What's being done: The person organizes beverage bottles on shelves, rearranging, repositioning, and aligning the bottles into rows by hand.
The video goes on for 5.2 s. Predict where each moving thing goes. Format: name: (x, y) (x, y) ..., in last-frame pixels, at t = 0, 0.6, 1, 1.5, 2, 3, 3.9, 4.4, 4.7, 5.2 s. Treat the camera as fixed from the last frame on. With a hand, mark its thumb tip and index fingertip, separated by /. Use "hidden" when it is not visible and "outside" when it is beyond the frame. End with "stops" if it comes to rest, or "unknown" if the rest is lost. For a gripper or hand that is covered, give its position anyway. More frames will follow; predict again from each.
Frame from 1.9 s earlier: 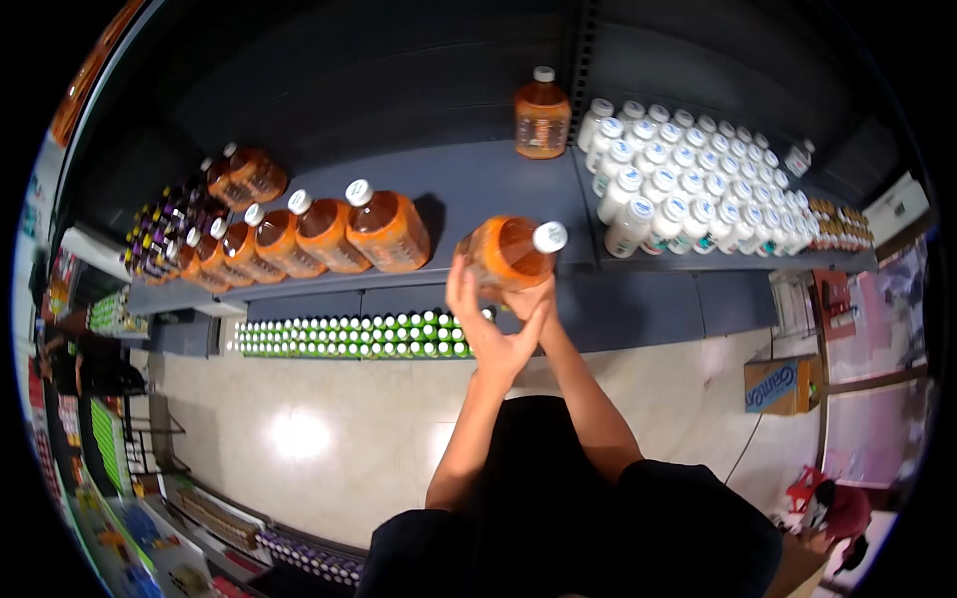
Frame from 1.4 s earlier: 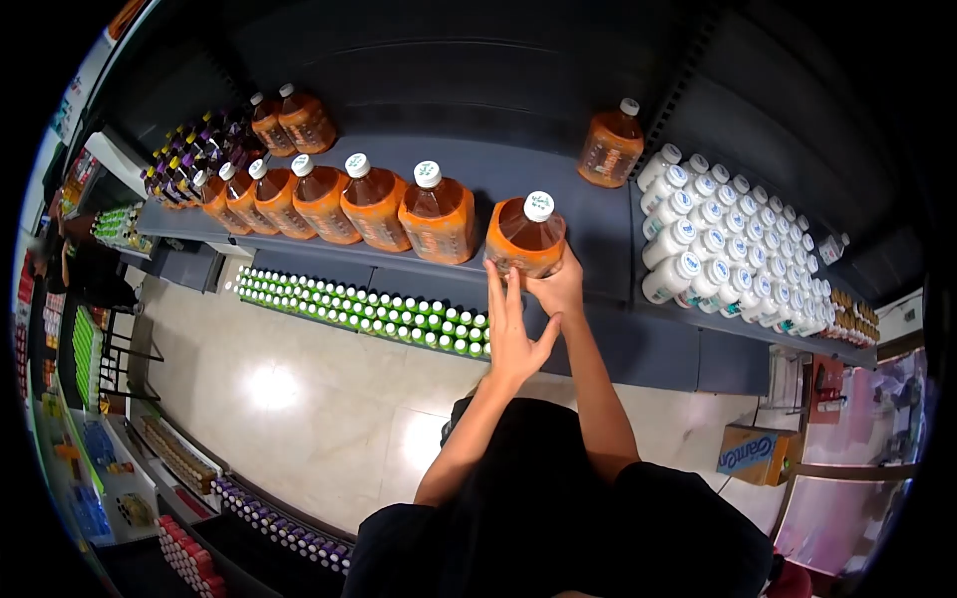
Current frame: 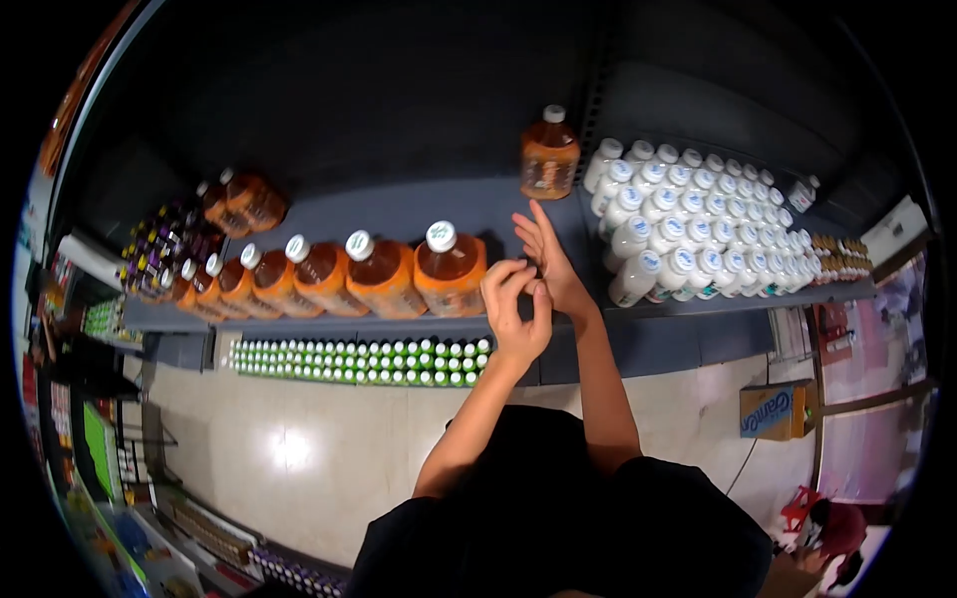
large orange-label tea bottle with white cap: (549, 157) (550, 149) (547, 194) (558, 219) (567, 299) (577, 330) (553, 258) (537, 262) (524, 268) (525, 268)
left hand: (538, 284)/(529, 269) (549, 167)/(525, 146) (540, 212)/(512, 175) (536, 237)/(530, 195) (563, 318)/(545, 280) (597, 411)/(554, 359) (547, 334)/(522, 290) (553, 336)/(550, 310) (540, 333)/(540, 316) (502, 370)/(500, 356)
right hand: (517, 282)/(534, 204) (563, 170)/(579, 139) (542, 213)/(585, 169) (549, 239)/(587, 204) (562, 329)/(614, 289) (578, 366)/(609, 314) (542, 284)/(572, 220) (523, 290)/(547, 244) (512, 303)/(529, 249) (512, 306)/(537, 243)

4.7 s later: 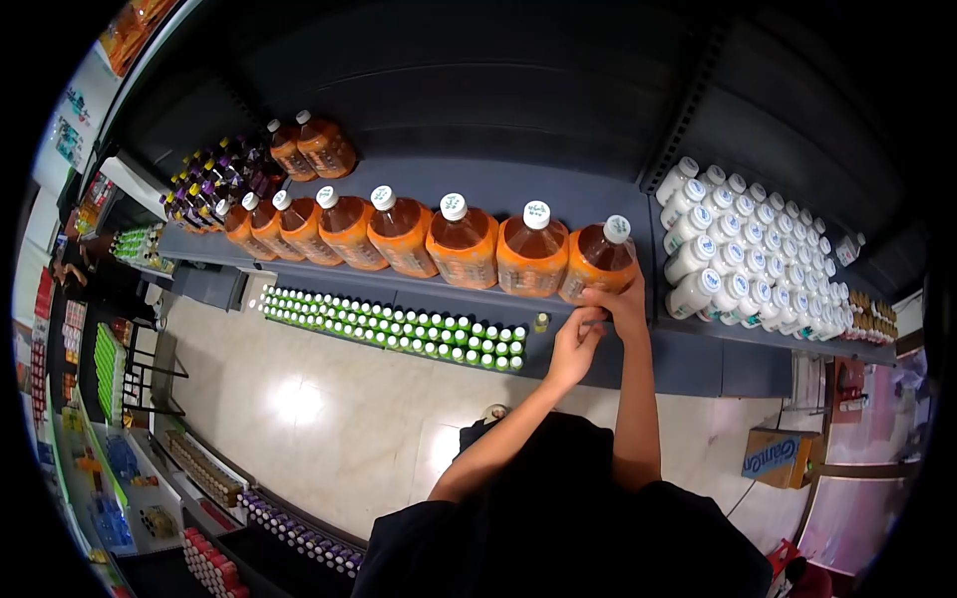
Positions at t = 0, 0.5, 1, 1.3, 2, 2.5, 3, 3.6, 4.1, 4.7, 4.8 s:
large orange-label tea bottle with white cap: (325, 147) (325, 147) (325, 147) (325, 147) (325, 147) (327, 145) (333, 152) (254, 154) (387, 484) (475, 473) (491, 472)
left hand: (598, 328)/(601, 311) (550, 357)/(551, 343) (493, 382)/(495, 369) (435, 393)/(438, 381) (242, 273)/(237, 248) (292, 162)/(295, 147) (301, 157)/(298, 150) (234, 226)/(178, 177) (339, 513)/(368, 454) (427, 478)/(464, 482) (446, 484)/(477, 482)
right hand: (582, 293)/(606, 245) (577, 296)/(611, 241) (609, 282)/(641, 240) (623, 327)/(667, 295) (261, 178)/(255, 143) (296, 137)/(305, 118) (288, 126)/(302, 113) (174, 151)/(181, 162) (375, 464)/(388, 472) (484, 443)/(484, 430) (508, 439)/(495, 430)

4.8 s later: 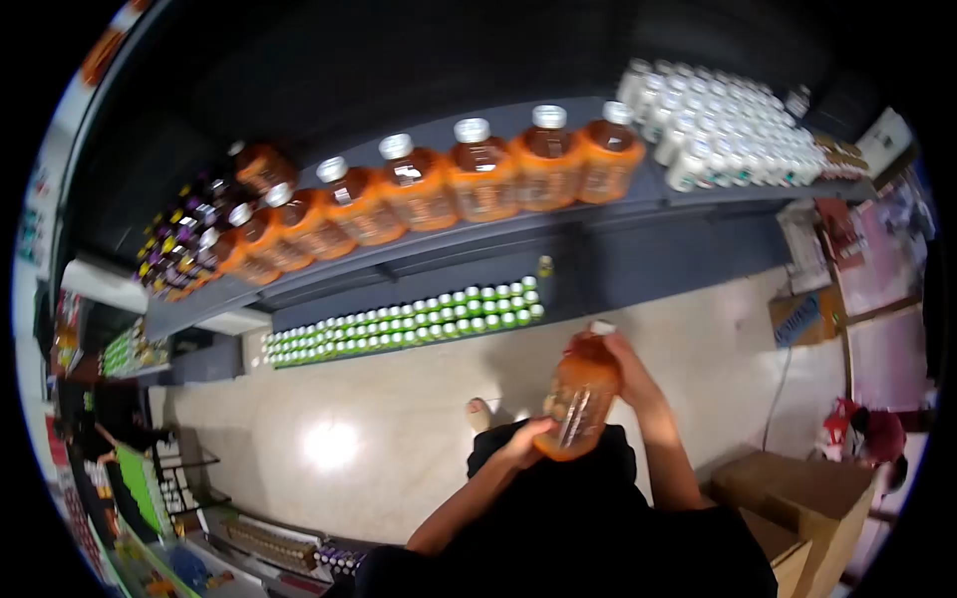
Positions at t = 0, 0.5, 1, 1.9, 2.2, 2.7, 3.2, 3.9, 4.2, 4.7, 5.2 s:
large orange-label tea bottle with white cap: (580, 395) (657, 319) (694, 180) (664, 152) (661, 153) (656, 155) stops
left hand: (547, 422)/(570, 412) (624, 356)/(633, 344) (684, 251)/(683, 240) (660, 206)/(664, 201) (645, 212)/(644, 204) (604, 211)/(607, 205) (590, 235)/(592, 229) (516, 393)/(516, 384) (502, 390)/(501, 379) (404, 443)/(399, 429) (327, 440)/(329, 432)
right hand: (598, 337)/(580, 336) (686, 290)/(693, 276) (708, 150)/(714, 135) (667, 122)/(669, 110) (662, 122)/(667, 112) (655, 124)/(660, 113) (652, 119)/(657, 111) (657, 119)/(655, 110) (659, 119)/(665, 100) (456, 319)/(467, 305) (331, 385)/(330, 361)

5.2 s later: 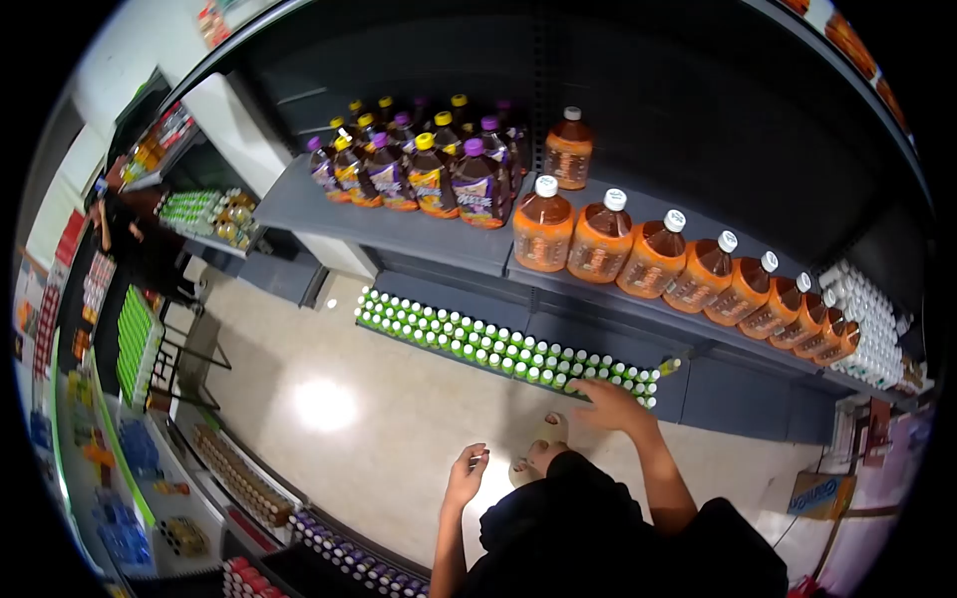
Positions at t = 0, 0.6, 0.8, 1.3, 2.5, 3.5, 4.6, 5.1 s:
large orange-label tea bottle with white cap: (568, 151) (568, 151) (568, 151) (571, 154) (560, 180) (554, 172) (441, 226) (478, 234)
left hand: (486, 455)/(485, 446) (501, 272)/(504, 276) (538, 146)/(544, 137) (567, 121)/(581, 115) (556, 154)/(575, 146) (554, 147)/(565, 136) (413, 194)/(424, 174) (460, 204)/(476, 191)
right hand: (573, 413)/(573, 386) (544, 413)/(547, 399) (543, 395)/(552, 384) (479, 403)/(496, 401) (522, 409)/(536, 406) (530, 399)/(539, 395) (486, 238)/(442, 213) (505, 248)/(464, 222)

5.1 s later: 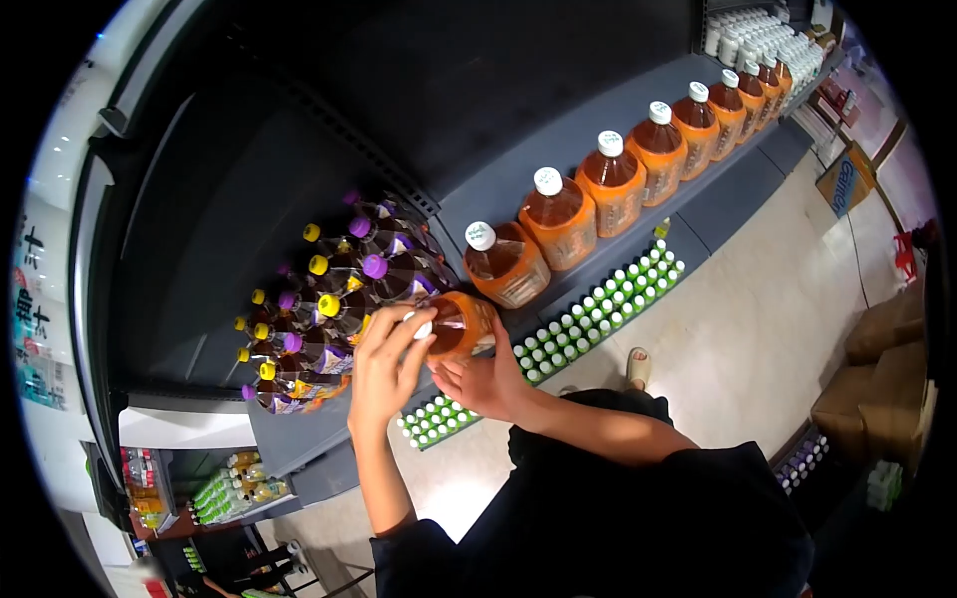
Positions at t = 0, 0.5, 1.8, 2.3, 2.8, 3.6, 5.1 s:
large orange-label tea bottle with white cap: (456, 326) (454, 309) (452, 308) (454, 310) (452, 310) (364, 425) (270, 413)
left hand: (429, 339)/(429, 314) (429, 313)/(425, 288) (432, 305)/(421, 282) (458, 348)/(407, 331) (479, 337)/(421, 307) (388, 434)/(337, 432) (384, 480)/(370, 489)
right hand: (493, 316)/(436, 332) (489, 307)/(439, 326) (483, 310)/(438, 328) (480, 361)/(469, 350) (488, 373)/(478, 361) (421, 443)/(412, 415) (471, 476)/(466, 468)

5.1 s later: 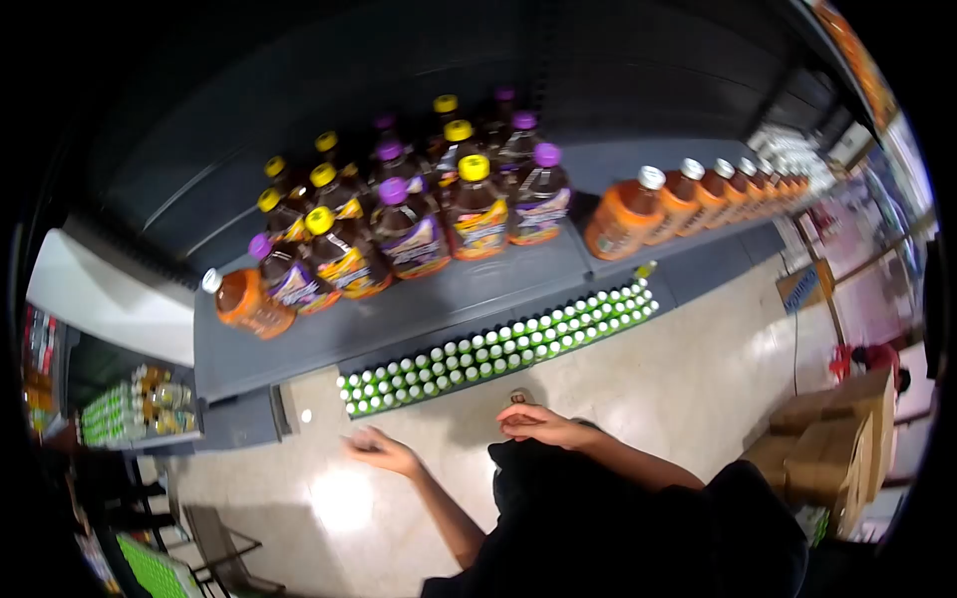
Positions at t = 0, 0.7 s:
left hand: (368, 428)/(343, 438) (464, 517)/(451, 503)
right hand: (507, 429)/(496, 421) (622, 524)/(619, 516)

